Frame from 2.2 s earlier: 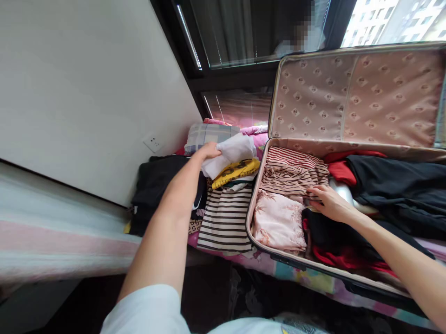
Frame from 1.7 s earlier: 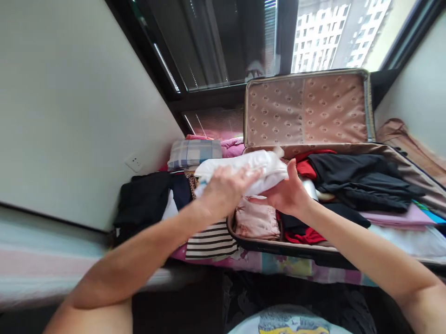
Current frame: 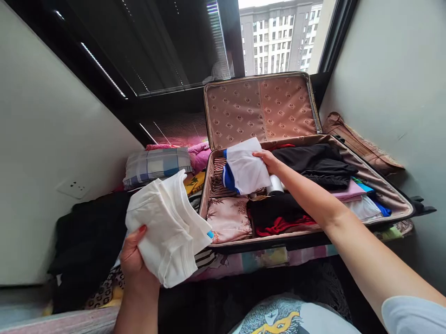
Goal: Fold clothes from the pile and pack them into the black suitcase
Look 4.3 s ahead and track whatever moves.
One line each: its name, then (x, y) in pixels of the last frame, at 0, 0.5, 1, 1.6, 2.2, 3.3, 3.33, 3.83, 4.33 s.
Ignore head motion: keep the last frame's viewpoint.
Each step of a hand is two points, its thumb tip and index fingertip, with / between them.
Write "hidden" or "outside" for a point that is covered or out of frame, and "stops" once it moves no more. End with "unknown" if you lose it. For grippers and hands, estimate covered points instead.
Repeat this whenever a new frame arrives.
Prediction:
off-white garment with blue tag: (169, 228) (193, 197) (232, 172) (225, 179) (228, 177) (228, 173) stops
yellow lettered shirt: (194, 184) (194, 184) (194, 184) (194, 184) (191, 186) (157, 182) (157, 182) (228, 192) (241, 209)
left hand: (150, 224)/(150, 210) (182, 192)/(186, 182) (233, 173)/(224, 157) (245, 188)/(239, 177) (190, 196)/(191, 190) (157, 168)/(161, 168) (154, 167)/(160, 167) (221, 177)/(224, 179) (234, 195)/(231, 179)

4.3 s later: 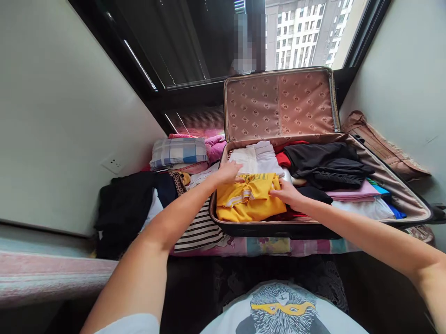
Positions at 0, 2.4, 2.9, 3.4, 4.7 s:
yellow lettered shirt: (249, 197) (249, 206) stops
white shirt with pink print: (202, 176) hidden (181, 187) (194, 216) (160, 191)
left hand: (243, 183)/(242, 170) (208, 192)/(204, 193) (181, 201)/(185, 195) (193, 232)/(191, 226) (186, 234)/(188, 225)

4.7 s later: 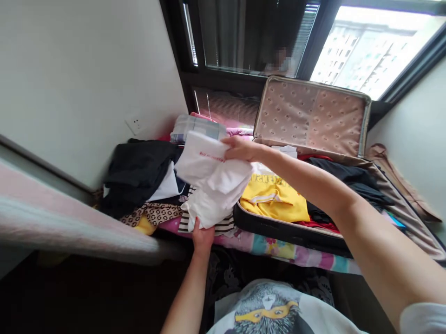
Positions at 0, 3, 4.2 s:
white shirt with pink print: (213, 163) (436, 237) (436, 237)
cream white garment: (209, 206) (302, 156) (333, 213)
left hand: (197, 215)/(199, 207) (297, 158)/(289, 136) (341, 238)/(343, 215)
right hand: (230, 153)/(221, 144) (377, 183)/(330, 165) (342, 221)/(342, 201)

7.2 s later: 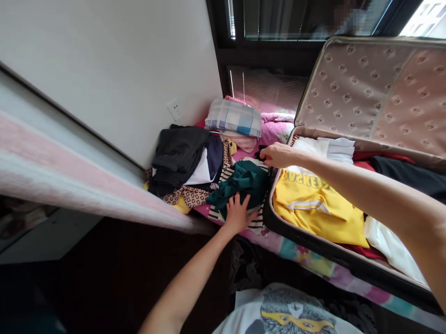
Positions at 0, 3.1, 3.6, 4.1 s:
dark green drawstring garment: (240, 186) outside (442, 220) outside
left hand: (253, 211)/(250, 195) (415, 195)/(409, 188) (437, 247)/(438, 220) (408, 209)/(407, 205)

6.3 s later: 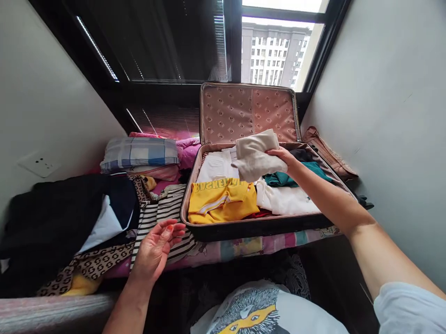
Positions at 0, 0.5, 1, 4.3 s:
light grey folded garment: (259, 155) (259, 151) (233, 161) (232, 157)
black and white striped shirt: (164, 218) (164, 218) (164, 218) (315, 171)
left hand: (174, 228)/(173, 224) (177, 232)/(173, 231) (169, 240)/(165, 240) (288, 188)/(294, 187)
right hand: (264, 154)/(265, 150) (264, 149)/(265, 145) (240, 160)/(244, 154) (340, 187)/(332, 186)

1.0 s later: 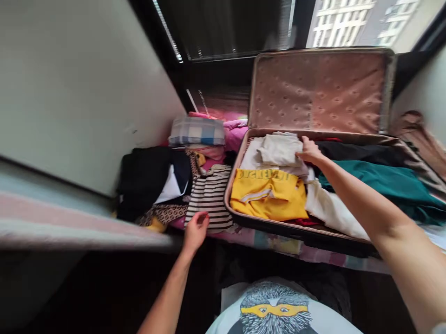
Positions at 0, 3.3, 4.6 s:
black and white striped shirt: (210, 198) (418, 187) (331, 216)
beige garment: hidden (224, 199) (210, 203)
left hand: (212, 216)/(209, 214) (355, 199)/(365, 200) (213, 216)/(204, 207)
right hand: (288, 150)/(294, 143) outside/(440, 212) (265, 241)/(251, 228)

